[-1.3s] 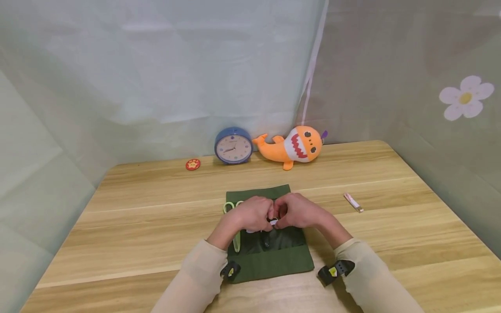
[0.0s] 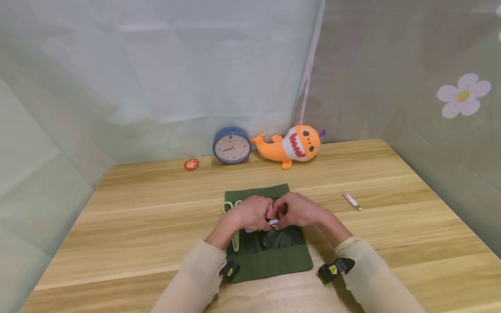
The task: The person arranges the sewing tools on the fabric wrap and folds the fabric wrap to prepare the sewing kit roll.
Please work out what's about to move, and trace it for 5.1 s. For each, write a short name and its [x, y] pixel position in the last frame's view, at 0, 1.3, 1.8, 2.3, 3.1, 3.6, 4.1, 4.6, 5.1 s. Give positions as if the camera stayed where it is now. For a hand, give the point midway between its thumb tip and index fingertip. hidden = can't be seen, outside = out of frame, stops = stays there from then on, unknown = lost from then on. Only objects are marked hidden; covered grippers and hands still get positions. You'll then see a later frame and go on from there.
small white and pink needle case: [352, 201] [352, 201] [352, 201] [351, 200] [339, 191] [314, 186] [299, 198] [297, 203] [295, 206]
left hand: [260, 224] [274, 211] [278, 218] [278, 220] [277, 222] [277, 222] [276, 219] stops
right hand: [267, 225] [344, 197] [349, 208] [348, 208] [336, 197] [311, 184] [294, 188] [291, 194] [288, 196]

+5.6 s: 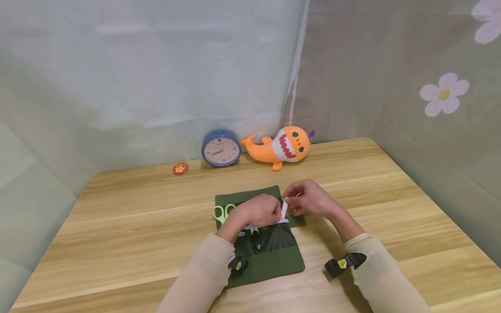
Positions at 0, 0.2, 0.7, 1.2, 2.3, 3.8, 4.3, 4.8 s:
small white and pink needle case: [284, 210] [283, 211] [282, 216] [283, 220] stops
left hand: [267, 218] [268, 219] [267, 220] [267, 219] [267, 220] [243, 198] [214, 192] [213, 196]
right hand: [277, 200] [276, 200] [272, 206] [272, 209] [274, 213] [285, 200] [290, 255] [289, 264]

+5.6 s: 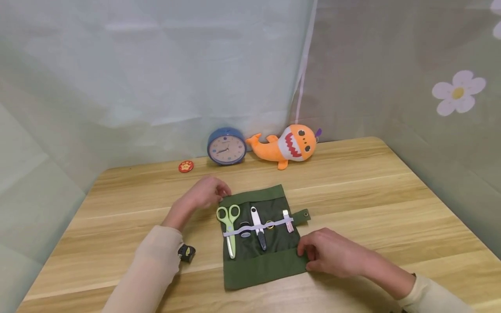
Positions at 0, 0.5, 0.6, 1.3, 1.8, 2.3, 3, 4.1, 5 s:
green fabric tool wrap: [260, 233] [261, 234] [262, 234] [264, 233] [264, 230] [267, 228] stops
small white and pink needle case: [288, 221] [283, 212] [281, 210] [269, 203] [264, 200] [261, 198] stops
small metal ring thimble: [270, 224] [269, 223] [269, 222] [266, 219] [263, 216] [264, 213] stops
left hand: [216, 198] [206, 216] [204, 223] [209, 238] [212, 242] [215, 243] [217, 242] [221, 264] [221, 265]
right hand: [296, 264] [306, 242] [307, 235] [302, 209] [295, 206] [292, 199] [291, 196] [297, 239] [302, 240]

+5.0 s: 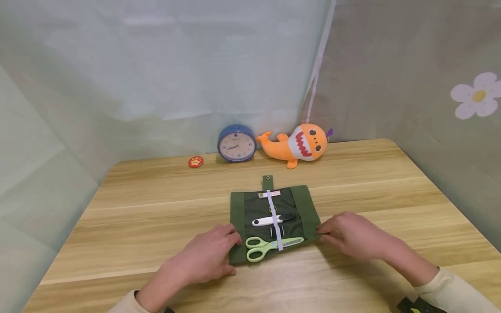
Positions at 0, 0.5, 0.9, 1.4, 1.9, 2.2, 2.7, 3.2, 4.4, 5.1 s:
green fabric tool wrap: [275, 223] [274, 217] [275, 215] [274, 214] [274, 213] stops
left hand: [229, 261] [227, 249] [226, 233] [226, 225] [229, 225] [230, 225] [231, 226] [228, 228] [225, 231] [228, 228]
right hand: [310, 240] [311, 229] [310, 219] [302, 213] [299, 214] [299, 211] [297, 214] [297, 219] [303, 216] [303, 211]

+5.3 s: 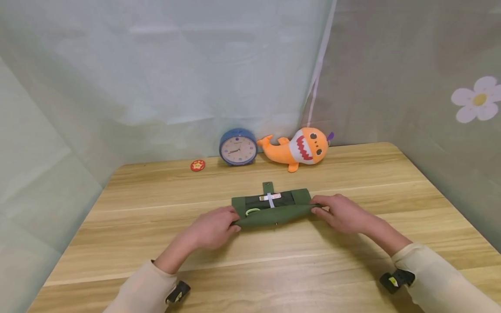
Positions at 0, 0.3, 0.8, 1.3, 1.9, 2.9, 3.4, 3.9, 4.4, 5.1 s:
left hand: [230, 228] [227, 224] [238, 212] [240, 214] [239, 203] [233, 199] [231, 201] [231, 202] [229, 201] [258, 199]
right hand: [304, 212] [302, 207] [302, 204] [301, 202] [300, 199] [293, 194] stops

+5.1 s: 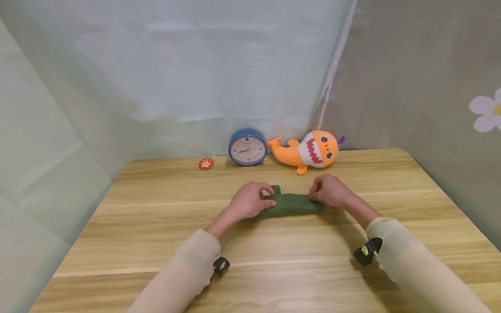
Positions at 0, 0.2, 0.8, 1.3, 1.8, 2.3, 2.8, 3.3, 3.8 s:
right hand: [304, 197] [304, 197] [284, 189] [273, 188] [272, 188] [272, 188] [273, 188] [268, 188] [269, 193]

